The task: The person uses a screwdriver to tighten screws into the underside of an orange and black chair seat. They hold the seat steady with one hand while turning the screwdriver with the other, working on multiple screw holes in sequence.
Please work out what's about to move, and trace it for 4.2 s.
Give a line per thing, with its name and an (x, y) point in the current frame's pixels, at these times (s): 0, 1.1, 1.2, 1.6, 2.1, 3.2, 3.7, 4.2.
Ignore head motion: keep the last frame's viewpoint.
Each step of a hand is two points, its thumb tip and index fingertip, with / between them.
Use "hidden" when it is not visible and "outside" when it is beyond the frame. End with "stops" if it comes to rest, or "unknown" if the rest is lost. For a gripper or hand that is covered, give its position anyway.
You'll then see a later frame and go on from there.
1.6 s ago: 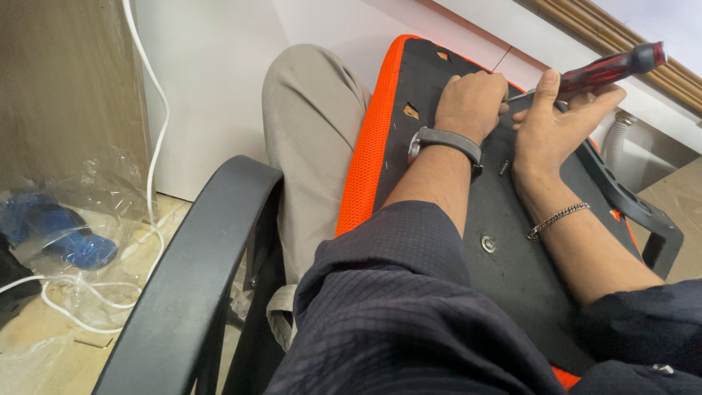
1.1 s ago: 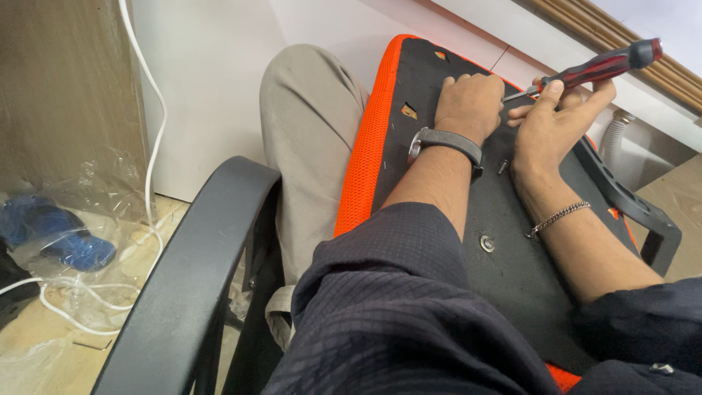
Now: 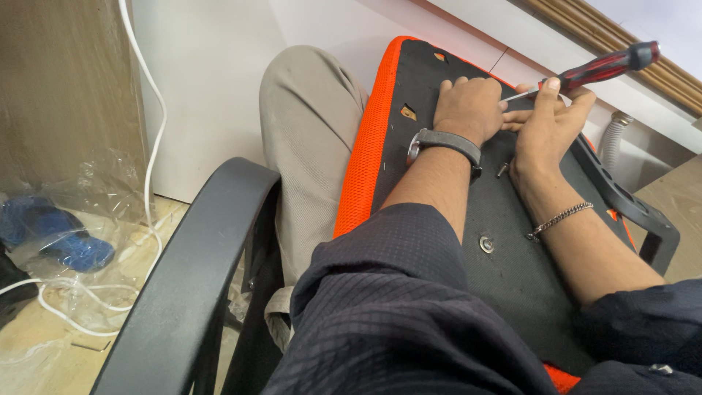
right hand: (555, 80)/(558, 83) (556, 76)/(566, 85) (560, 76)/(561, 83) (555, 79)/(556, 87) (562, 81)/(552, 79) (557, 87)/(554, 77) (549, 74)/(558, 86) (556, 95)/(548, 83)

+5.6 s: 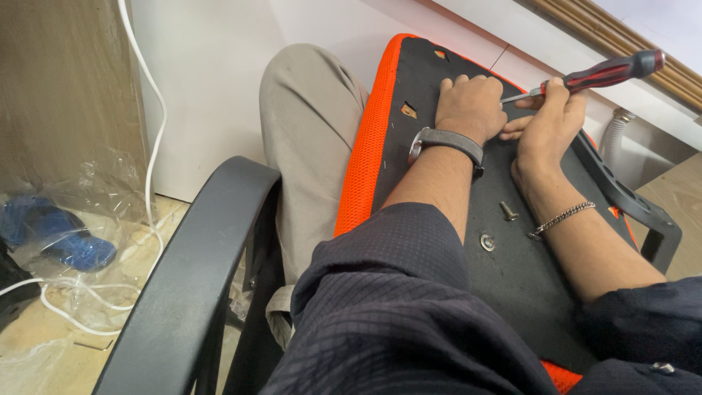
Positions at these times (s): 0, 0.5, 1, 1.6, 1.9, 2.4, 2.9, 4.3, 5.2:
right hand: (561, 80)/(551, 89) (553, 76)/(554, 88) (560, 89)/(553, 82) (564, 83)/(555, 90) (557, 86)/(570, 76) (559, 83)/(551, 80) (548, 76)/(561, 82) (558, 90)/(552, 88) (555, 90)/(565, 82)

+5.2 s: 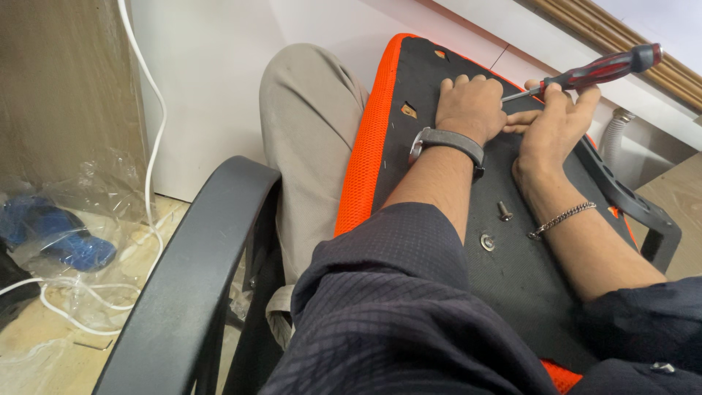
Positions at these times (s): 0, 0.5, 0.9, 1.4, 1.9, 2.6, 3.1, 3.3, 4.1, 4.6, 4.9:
right hand: (556, 90)/(566, 82) (551, 79)/(564, 82) (556, 92)/(580, 78) (564, 83)/(568, 86) (555, 81)/(575, 85) (550, 79)/(569, 87) (549, 75)/(568, 86) (558, 75)/(562, 86) (568, 94)/(564, 84) (564, 74)/(559, 84) (566, 93)/(560, 78)

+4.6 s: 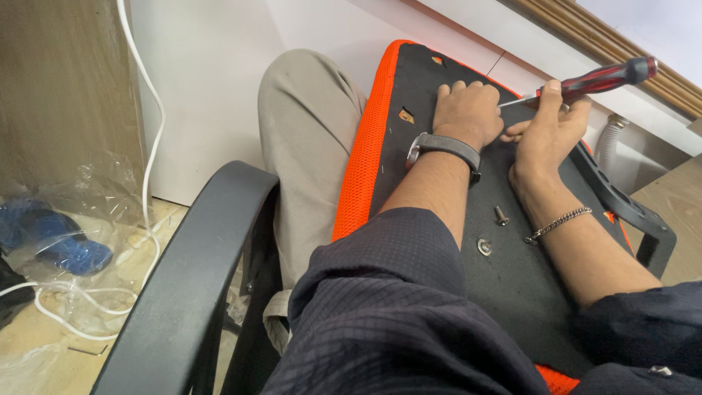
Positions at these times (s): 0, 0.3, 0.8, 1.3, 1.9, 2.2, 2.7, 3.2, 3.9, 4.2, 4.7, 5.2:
right hand: (559, 81)/(554, 90) (560, 99)/(555, 85) (555, 93)/(554, 90) (548, 84)/(557, 92) (553, 91)/(555, 92) (551, 90)/(560, 90) (561, 93)/(550, 91) (546, 93)/(549, 80) (552, 88)/(561, 83) (548, 90)/(569, 84) (554, 95)/(566, 87) (560, 86)/(558, 93)

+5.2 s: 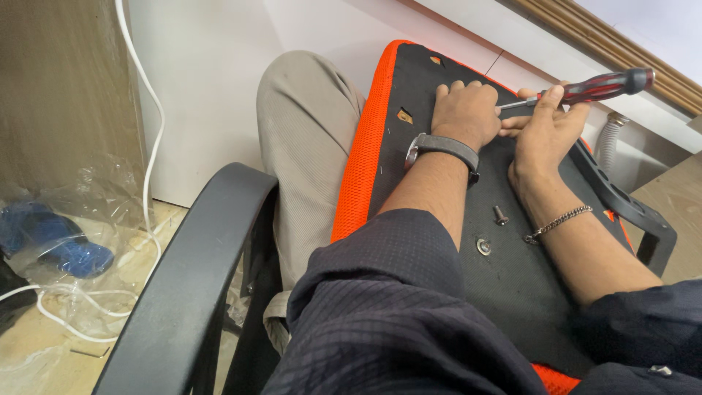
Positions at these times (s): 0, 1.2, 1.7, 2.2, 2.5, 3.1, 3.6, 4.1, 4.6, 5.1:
right hand: (558, 86)/(556, 93) (549, 84)/(558, 91) (550, 88)/(556, 92) (552, 100)/(553, 89) (546, 90)/(573, 87) (557, 101)/(552, 89) (556, 83)/(550, 93) (546, 87)/(553, 93) (551, 99)/(546, 95) (553, 92)/(547, 98)

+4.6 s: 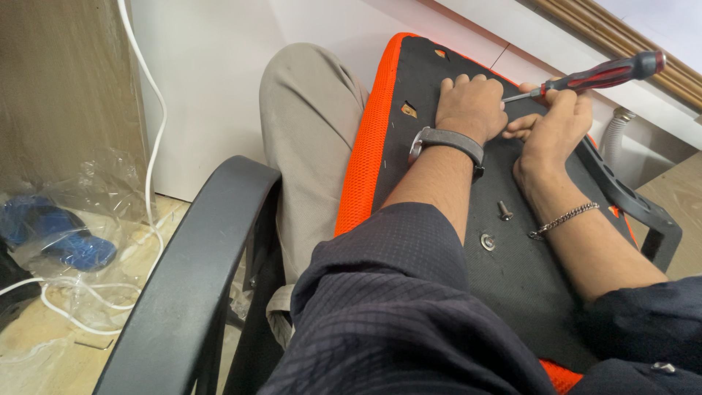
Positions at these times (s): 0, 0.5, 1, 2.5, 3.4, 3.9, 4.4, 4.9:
right hand: (559, 92)/(554, 89) (561, 85)/(555, 92) (559, 78)/(554, 88) (554, 74)/(541, 94) (557, 78)/(555, 90) (561, 92)/(539, 88) (563, 89)/(572, 90) (566, 91)/(581, 87)

